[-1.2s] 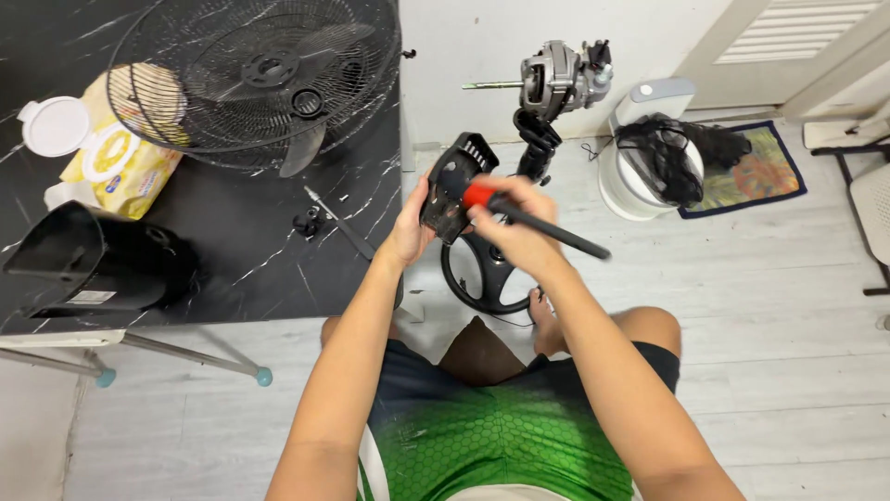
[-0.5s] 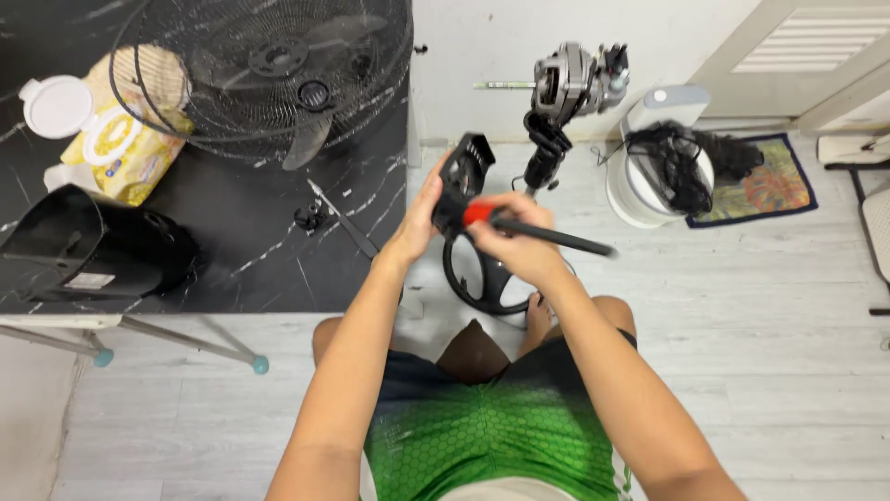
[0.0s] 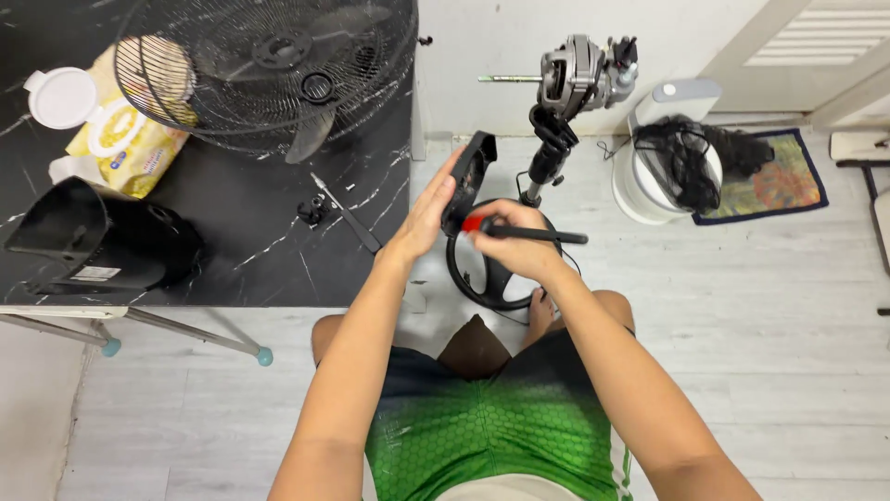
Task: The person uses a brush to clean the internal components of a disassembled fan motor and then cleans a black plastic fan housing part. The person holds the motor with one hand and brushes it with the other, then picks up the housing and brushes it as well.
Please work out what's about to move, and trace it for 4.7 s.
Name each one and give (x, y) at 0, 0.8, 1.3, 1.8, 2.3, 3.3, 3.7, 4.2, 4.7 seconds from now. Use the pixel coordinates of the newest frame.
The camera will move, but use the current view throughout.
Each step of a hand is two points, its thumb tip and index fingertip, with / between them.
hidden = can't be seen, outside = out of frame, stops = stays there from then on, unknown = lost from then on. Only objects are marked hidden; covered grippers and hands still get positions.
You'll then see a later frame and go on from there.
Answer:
black plastic fan motor cover: (469, 181) (463, 184) (461, 184) (459, 184) (467, 191) (458, 182) (459, 187) (467, 205) (458, 183)
black brush with red collar: (517, 231) (523, 226) (519, 237) (508, 219) (539, 208) (516, 229) (539, 211) (560, 188) (528, 189)
left hand: (454, 184)/(464, 157) (437, 170)/(459, 145) (431, 168)/(453, 143) (431, 174)/(452, 145) (448, 185)/(463, 155) (434, 185)/(450, 151) (431, 182)/(448, 148) (451, 194)/(466, 163) (446, 192)/(465, 159)
right hand: (478, 233)/(479, 215) (484, 221)/(488, 202) (477, 232)/(476, 209) (483, 209)/(488, 178) (490, 205)/(499, 189) (471, 244)/(473, 226) (492, 199)/(503, 181) (513, 178)/(524, 158) (501, 193)/(511, 176)

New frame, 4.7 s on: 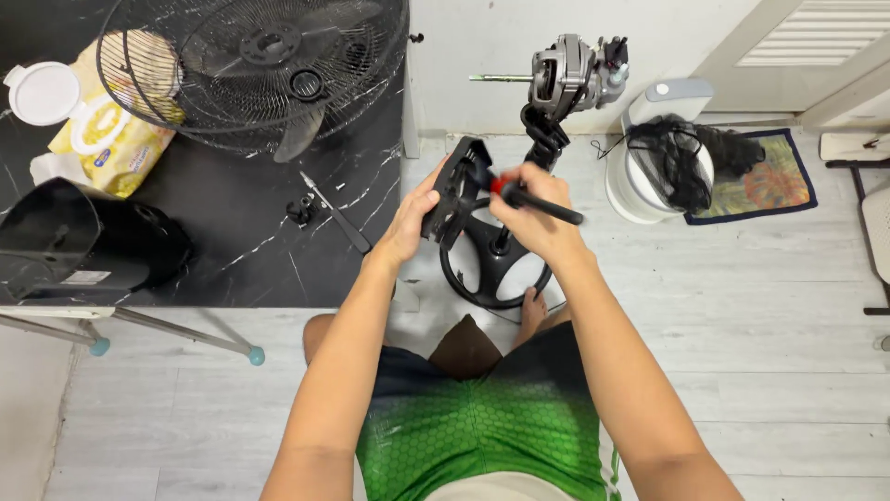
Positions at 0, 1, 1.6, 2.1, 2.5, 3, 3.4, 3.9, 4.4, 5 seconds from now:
black brush with red collar: (526, 198) (511, 225) (511, 242) (514, 233) (505, 248) (537, 221) (582, 209) (589, 227) (527, 229) (538, 221)
left hand: (444, 200)/(463, 167) (429, 197)/(449, 163) (419, 190)/(441, 156) (425, 193)/(451, 174) (416, 201)/(446, 171) (435, 215)/(452, 173) (474, 249)/(450, 158) (457, 210)/(441, 171) (458, 211)/(450, 169) (463, 214)/(455, 170)
right hand: (499, 202)/(508, 185) (475, 217)/(485, 194) (471, 233)/(473, 211) (473, 214)/(482, 183) (466, 255)/(470, 236) (482, 228)/(483, 204) (532, 188)/(530, 176) (542, 190)/(553, 173) (493, 221)/(502, 199) (490, 213)/(500, 187)

